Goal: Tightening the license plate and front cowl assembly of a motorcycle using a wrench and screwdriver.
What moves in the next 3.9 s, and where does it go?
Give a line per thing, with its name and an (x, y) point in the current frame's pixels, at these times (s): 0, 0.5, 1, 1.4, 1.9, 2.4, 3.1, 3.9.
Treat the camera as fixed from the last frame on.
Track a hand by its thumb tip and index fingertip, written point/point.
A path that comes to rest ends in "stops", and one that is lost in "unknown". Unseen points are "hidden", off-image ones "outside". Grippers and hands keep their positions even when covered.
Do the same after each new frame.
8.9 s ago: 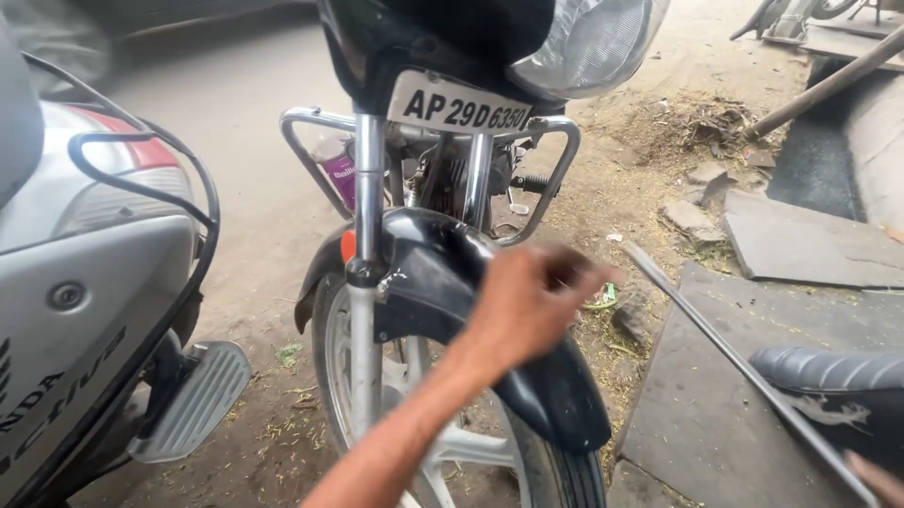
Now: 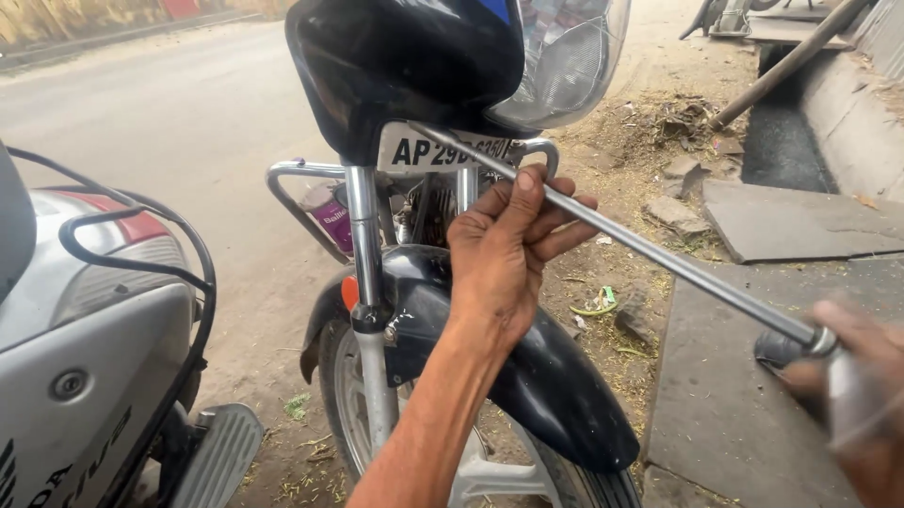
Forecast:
steel T-handle socket wrench: (650, 248) (642, 250) (638, 249) (632, 250) (639, 318) (638, 254) (647, 249) (643, 244)
left hand: (529, 175)/(552, 174) (520, 168)/(545, 168) (506, 169)/(534, 170) (506, 163)/(533, 168) (549, 222)/(567, 233) (581, 198)/(588, 203) (573, 189)/(583, 188) (574, 188)/(583, 191)

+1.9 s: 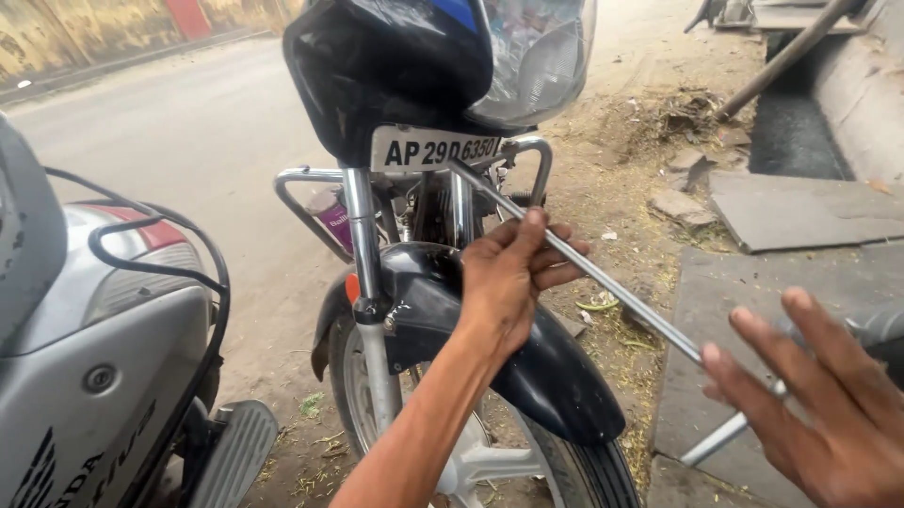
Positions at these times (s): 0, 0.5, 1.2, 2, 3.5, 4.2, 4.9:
steel T-handle socket wrench: (621, 294) (622, 234) (630, 228) (629, 226) (641, 224) (641, 222) (631, 230)
left hand: (531, 208)/(550, 218) (565, 185)/(573, 190) (557, 177)/(568, 176) (557, 176)/(567, 178) stops
right hand: (740, 391)/(710, 350) (706, 327)/(700, 283) (707, 311)/(699, 263) (746, 300)/(731, 319) (752, 295)/(730, 315) (774, 303)/(793, 287) (763, 298)/(744, 314)

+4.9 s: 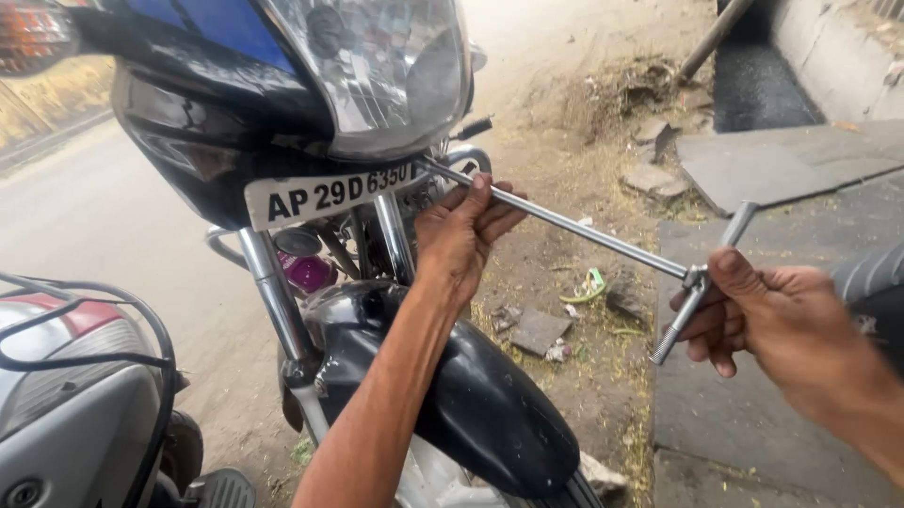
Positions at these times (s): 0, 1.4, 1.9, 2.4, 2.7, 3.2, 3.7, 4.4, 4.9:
steel T-handle socket wrench: (572, 226) (572, 226) (566, 228) (562, 225) (558, 222) (572, 210) (579, 214) (583, 206) (573, 205)
left hand: (482, 179)/(496, 183) (482, 177)/(494, 182) (475, 180)/(487, 185) (469, 181)/(482, 185) (467, 181)/(482, 187) (354, 302)/(298, 290) (333, 334)/(315, 351) (328, 335)/(312, 343) (332, 336)/(313, 337)
right hand: (723, 272)/(712, 289) (704, 274)/(721, 284) (703, 270)/(690, 294) (701, 276)/(717, 242) (612, 287)/(607, 261) (650, 250)/(619, 214) (665, 297)/(640, 261) (655, 238)/(634, 211) (653, 234)/(607, 209)

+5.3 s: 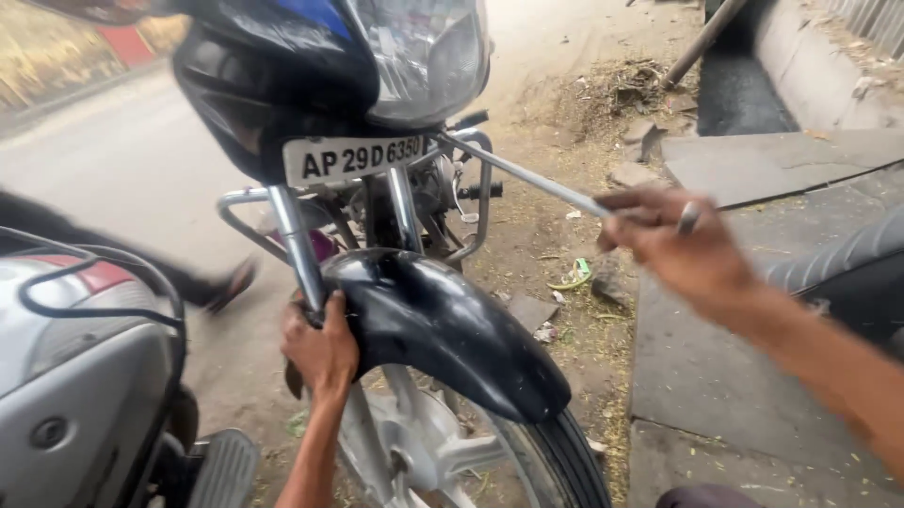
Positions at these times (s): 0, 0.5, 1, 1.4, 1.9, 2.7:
steel T-handle socket wrench: (562, 192) (562, 179) (528, 229) (471, 226) (489, 192) (467, 236)
right hand: (614, 233)/(600, 219) (626, 226)/(603, 193) (605, 275)/(596, 243) (567, 284)/(543, 247) (616, 249)/(542, 213) (556, 299)/(529, 254)

